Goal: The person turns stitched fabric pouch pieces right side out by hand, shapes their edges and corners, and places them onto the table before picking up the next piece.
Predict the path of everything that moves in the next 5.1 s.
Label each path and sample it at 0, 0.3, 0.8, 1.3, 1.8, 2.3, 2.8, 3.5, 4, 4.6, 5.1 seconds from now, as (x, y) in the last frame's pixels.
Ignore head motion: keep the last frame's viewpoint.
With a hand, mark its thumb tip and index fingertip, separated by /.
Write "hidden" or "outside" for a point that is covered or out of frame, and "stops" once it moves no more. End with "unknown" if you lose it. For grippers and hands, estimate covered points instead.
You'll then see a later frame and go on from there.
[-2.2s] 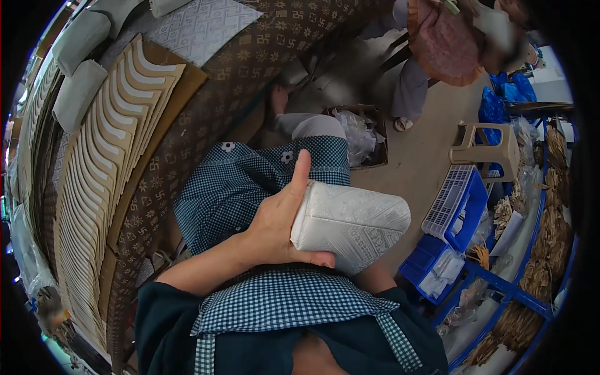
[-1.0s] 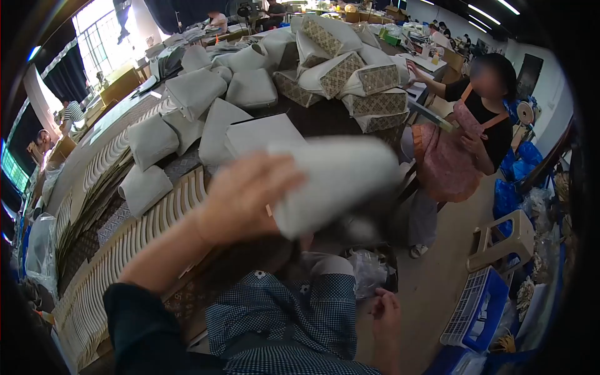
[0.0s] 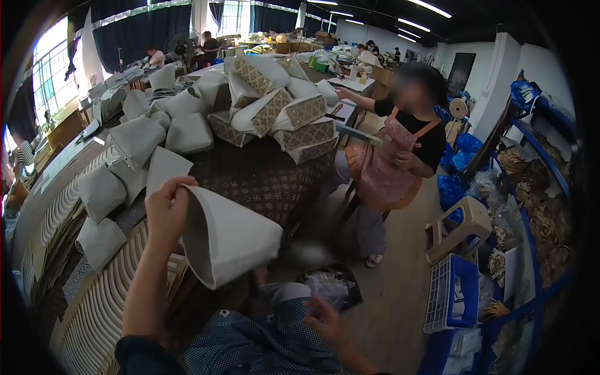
white embossed fabric pouch: (232, 236) (289, 318) (305, 324) (318, 333) (305, 332) (301, 326) (287, 321) (282, 329) (282, 329) (297, 337) (300, 339)
left hand: (181, 188)/(191, 183) (258, 292)/(264, 289) (275, 304)/(286, 306) (299, 323)/(306, 324) (301, 337)/(307, 325) (290, 331)/(290, 324) (302, 342)/(302, 338) (280, 323)/(276, 319) (287, 335)/(286, 324) (299, 334)/(300, 324) (307, 344)/(307, 334)
right hand: (305, 318)/(311, 298) (306, 351)/(334, 292) (322, 341)/(342, 306) (344, 322)/(350, 320) (302, 341)/(300, 338) (301, 324)/(299, 319) (296, 316)/(291, 316) (282, 339)/(278, 330) (279, 348)/(278, 344) (288, 340)/(288, 335) (282, 345)/(282, 342)

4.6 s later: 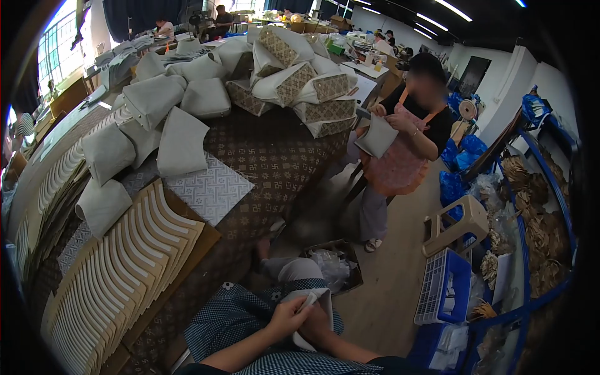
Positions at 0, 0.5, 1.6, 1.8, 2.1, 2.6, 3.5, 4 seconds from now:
white embossed fabric pouch: (308, 311) (310, 313) (314, 295) (329, 305) (318, 321) (326, 308) (273, 303) (292, 288)
left hand: (311, 309)/(311, 299) (318, 319)/(318, 309) (338, 324)/(339, 308) (277, 285)/(281, 274) (290, 283)/(302, 290) (284, 286)/(302, 294) (262, 271)/(255, 280) (288, 286)/(295, 267)
right hand: (295, 315)/(296, 310) (289, 321)/(289, 318) (294, 317)/(293, 311) (298, 314)/(296, 308) (304, 318)/(300, 312) (311, 307)/(305, 303) (296, 303)/(298, 301) (295, 302)/(299, 302)

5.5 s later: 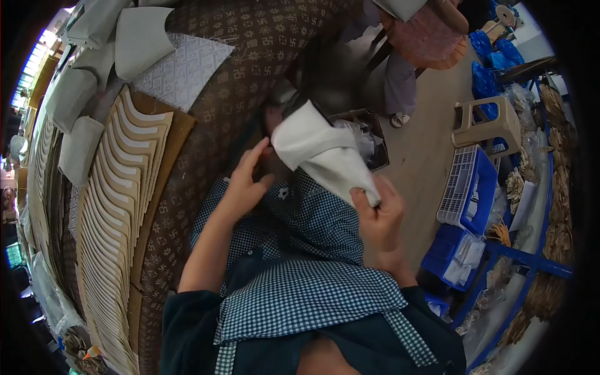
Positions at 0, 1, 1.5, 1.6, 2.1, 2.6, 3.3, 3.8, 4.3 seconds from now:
white embossed fabric pouch: (323, 153) (306, 203) (306, 230) (307, 233) (304, 202) (327, 189) (316, 197) (315, 225) (318, 201)
left hand: (273, 175)/(268, 144) (278, 196)/(277, 191) (279, 212)/(282, 213) (278, 208)/(281, 215) (279, 171)/(283, 177) (288, 165)/(298, 154) (305, 208)/(314, 175) (306, 227)/(299, 225) (299, 195)/(303, 176)
right hand: (355, 189)/(362, 170) (340, 192)/(338, 179) (334, 211)/(327, 212) (336, 210)/(329, 219) (329, 242)/(325, 204) (352, 203)/(354, 181) (327, 210)/(330, 181) (335, 225)/(329, 221) (327, 186)/(332, 166)

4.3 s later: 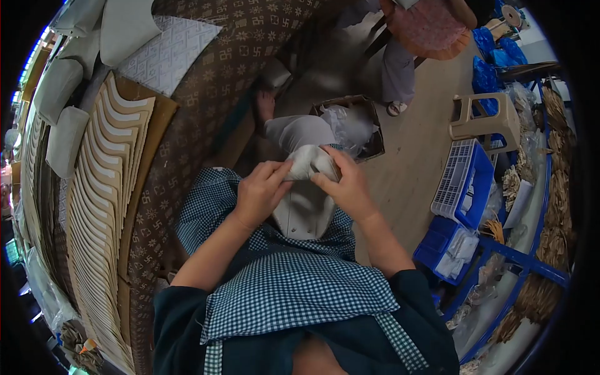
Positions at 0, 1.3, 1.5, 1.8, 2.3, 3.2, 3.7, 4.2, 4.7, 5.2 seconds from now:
white embossed fabric pouch: (307, 190) (328, 172) (322, 173) (331, 178) (327, 181) (325, 188) (330, 185) (346, 220) (345, 224) (338, 231)
left hand: (288, 184)/(292, 164) (304, 176)/(304, 159) (293, 178)/(289, 153) (306, 198)/(314, 172) (323, 207)/(334, 181) (336, 228)/(352, 202) (351, 227)/(371, 202) (326, 264)/(319, 148) (322, 266)/(295, 157) (314, 267)/(286, 162)
right hand: (318, 175)/(324, 153) (318, 193)/(329, 190) (302, 189)/(310, 189) (299, 201)/(295, 179) (300, 208)/(294, 187) (299, 203)/(300, 182) (318, 207)/(321, 186) (326, 209)/(324, 187) (313, 214)/(312, 195) (311, 219)/(310, 201)

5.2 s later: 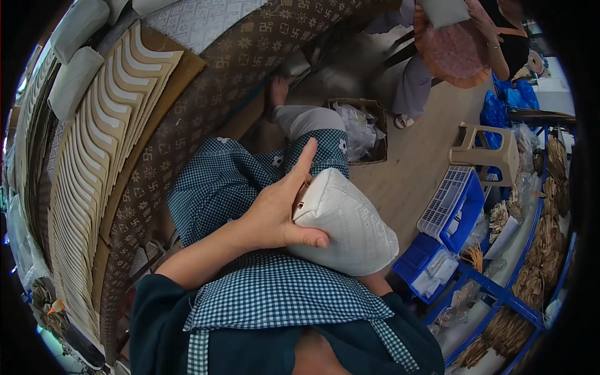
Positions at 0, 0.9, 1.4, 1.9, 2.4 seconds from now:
white embossed fabric pouch: (345, 223) (344, 239) (344, 214) hidden hidden
left hand: (326, 252)/(308, 145) (323, 284)/(289, 167) (312, 249)/(301, 147) unknown
right hand: (316, 208)/(317, 190) (316, 215)/(316, 200) (333, 198)/(331, 187) (372, 176)/(361, 175) (326, 161)/(318, 162)

